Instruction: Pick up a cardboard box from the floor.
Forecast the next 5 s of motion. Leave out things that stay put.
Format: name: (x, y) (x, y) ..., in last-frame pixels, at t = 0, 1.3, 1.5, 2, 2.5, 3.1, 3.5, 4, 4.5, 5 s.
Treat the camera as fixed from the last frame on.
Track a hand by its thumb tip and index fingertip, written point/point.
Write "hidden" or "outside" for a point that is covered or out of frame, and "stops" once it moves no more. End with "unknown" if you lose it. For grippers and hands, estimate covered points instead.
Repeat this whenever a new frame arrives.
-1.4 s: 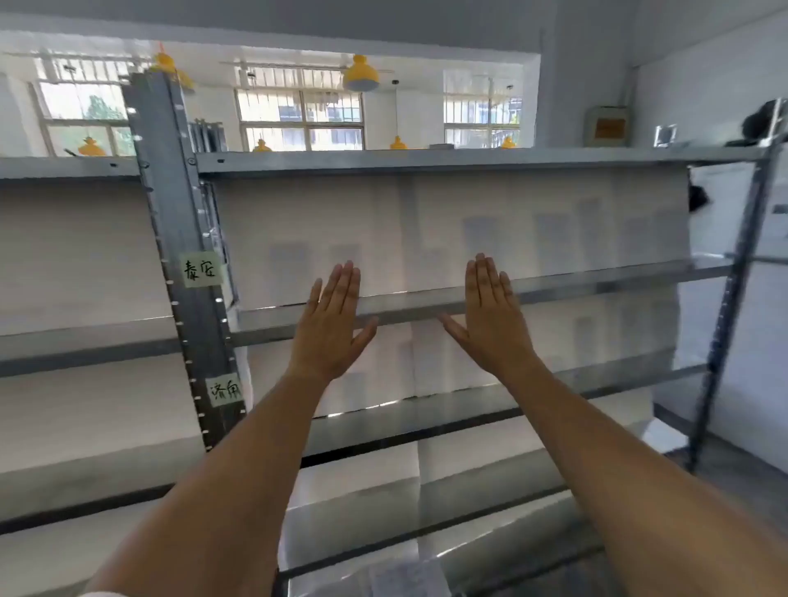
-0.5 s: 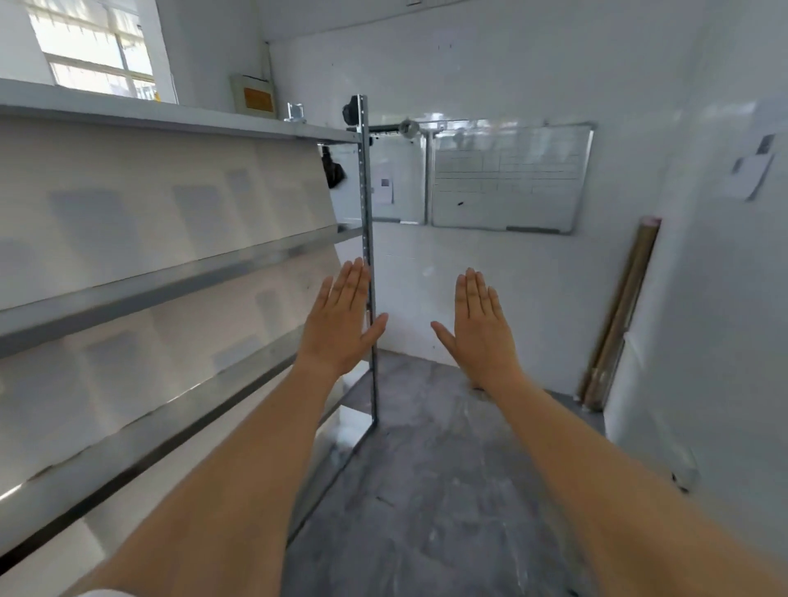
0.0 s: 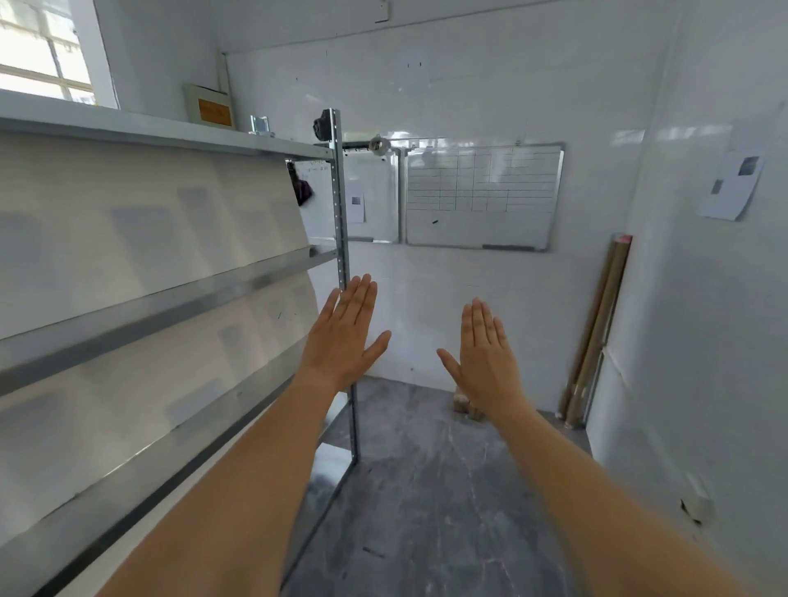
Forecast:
left hand: (388, 329)/(370, 279) (413, 279)/(400, 252) (406, 279)/(395, 255) (441, 281)/(434, 261) (449, 269)/(443, 253) (455, 255)/(450, 240) (472, 251)/(465, 238) (477, 252)/(470, 241) (478, 248)/(472, 240) (484, 275)/(476, 268)
right hand: (441, 348)/(474, 309) (445, 292)/(468, 270) (440, 293)/(464, 275) (467, 287)/(487, 268) (474, 277)/(492, 261) (477, 262)/(494, 247) (495, 257)/(510, 243) (497, 254)/(510, 247) (495, 251)/(507, 246) (499, 277)/(507, 270)

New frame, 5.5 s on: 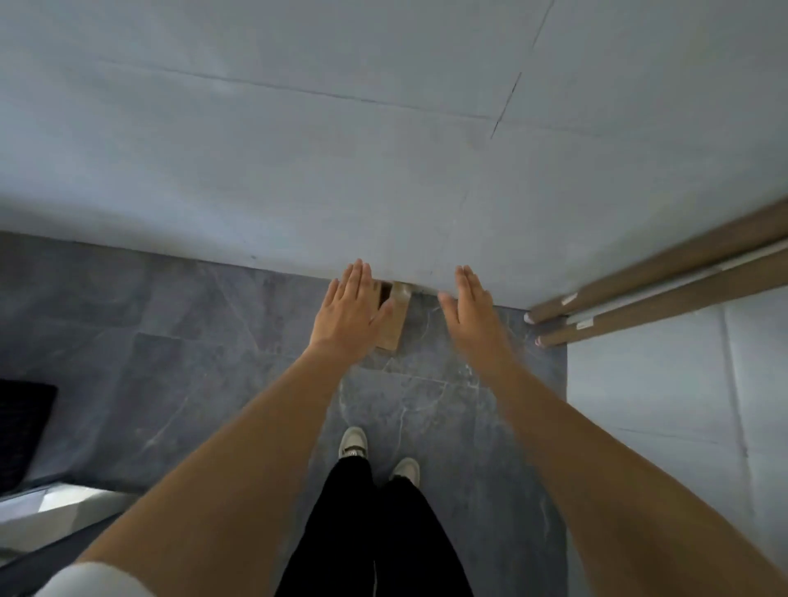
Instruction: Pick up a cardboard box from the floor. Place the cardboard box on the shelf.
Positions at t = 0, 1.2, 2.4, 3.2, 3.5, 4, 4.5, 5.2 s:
long cardboard box with green note and shipping label: (394, 319) (394, 319) (406, 302) (381, 133) hidden hidden hidden hidden
left hand: (389, 297)/(362, 261) (392, 307)/(384, 298) (391, 279)/(387, 280) outside/(366, 45) unknown
right hand: (443, 294)/(461, 268) (409, 321)/(416, 320) (423, 280)/(403, 284) (459, 13)/(388, 57) unknown

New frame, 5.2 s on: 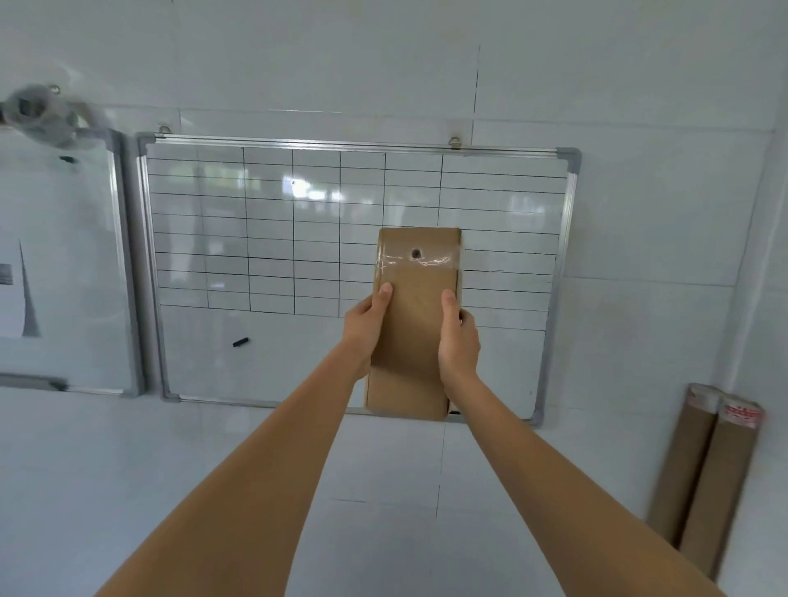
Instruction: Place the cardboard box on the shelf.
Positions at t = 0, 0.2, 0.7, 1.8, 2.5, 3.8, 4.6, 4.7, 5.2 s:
long cardboard box with green note and shipping label: (414, 322) (408, 332) (405, 334) (409, 330) (401, 364) (398, 335) (400, 315) (401, 310) (409, 320)
left hand: (388, 285)/(393, 295) (380, 290)/(371, 294) (413, 287)/(389, 299) (383, 267)/(388, 301) (408, 312)/(410, 332) (341, 296)/(313, 312) (376, 319)/(380, 307) (380, 316)/(381, 301) (381, 298)/(379, 301)
right hand: (450, 290)/(443, 309) (453, 298)/(443, 316) (461, 297)/(440, 316) (434, 298)/(439, 304) (428, 303)/(425, 308) (449, 335)/(442, 342) (417, 327)/(417, 331) (421, 312)/(419, 322) (436, 308)/(423, 315)

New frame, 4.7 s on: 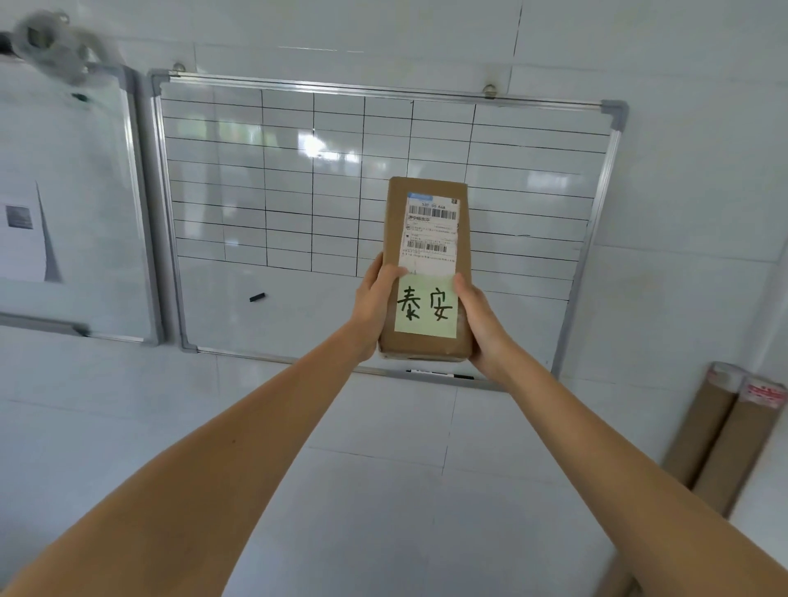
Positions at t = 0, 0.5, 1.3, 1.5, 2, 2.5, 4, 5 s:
long cardboard box with green note and shipping label: (426, 268) (433, 279) (271, 301) (187, 302) outside hidden hidden hidden
left hand: (403, 274)/(404, 259) (406, 254)/(402, 260) (234, 281)/(238, 279) (136, 273)/(151, 271) outside unknown
right hand: (448, 271)/(441, 284) (463, 268)/(446, 277) (308, 285)/(296, 284) (235, 277)/(217, 282) outside unknown

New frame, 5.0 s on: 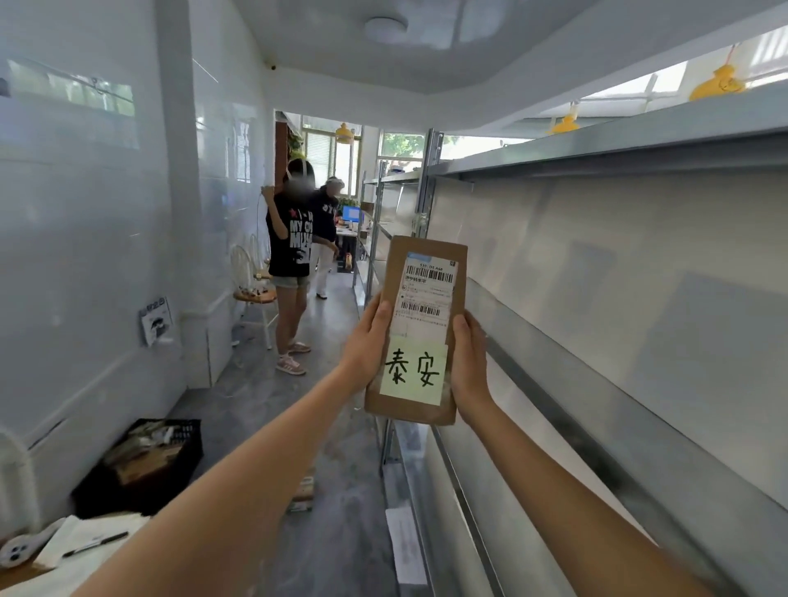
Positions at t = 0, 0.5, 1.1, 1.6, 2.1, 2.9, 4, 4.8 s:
long cardboard box with green note and shipping label: (417, 330) (419, 322) (378, 284) (350, 274) (352, 256) (324, 249) (362, 249) (432, 244)
left hand: (388, 302)/(389, 294) (394, 295)/(391, 287) (356, 261)/(354, 255) (330, 254)/(332, 250) (334, 242)/(335, 238) (311, 234)/(315, 234) (355, 232)/(362, 242) (411, 236)/(416, 244)
right hand: (459, 319)/(454, 310) (454, 313)/(448, 306) (404, 276)/(405, 272) (371, 264)/(371, 263) (371, 249)/(369, 248) (339, 242)/(343, 244) (376, 226)/(385, 229) (448, 239)/(454, 249)

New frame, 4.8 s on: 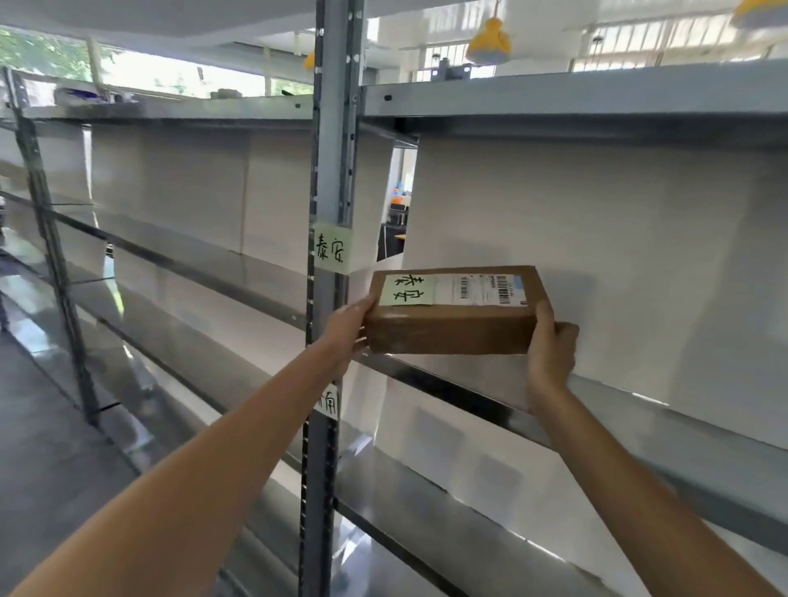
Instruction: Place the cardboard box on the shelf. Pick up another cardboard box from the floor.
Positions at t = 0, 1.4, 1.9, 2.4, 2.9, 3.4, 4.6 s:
long cardboard box with green note and shipping label: (456, 310) (458, 336) (458, 336) hidden hidden hidden hidden
left hand: (376, 296)/(378, 309) (397, 285)/(385, 274) outside unknown
right hand: (548, 304)/(544, 320) (561, 345)/(570, 347) outside unknown

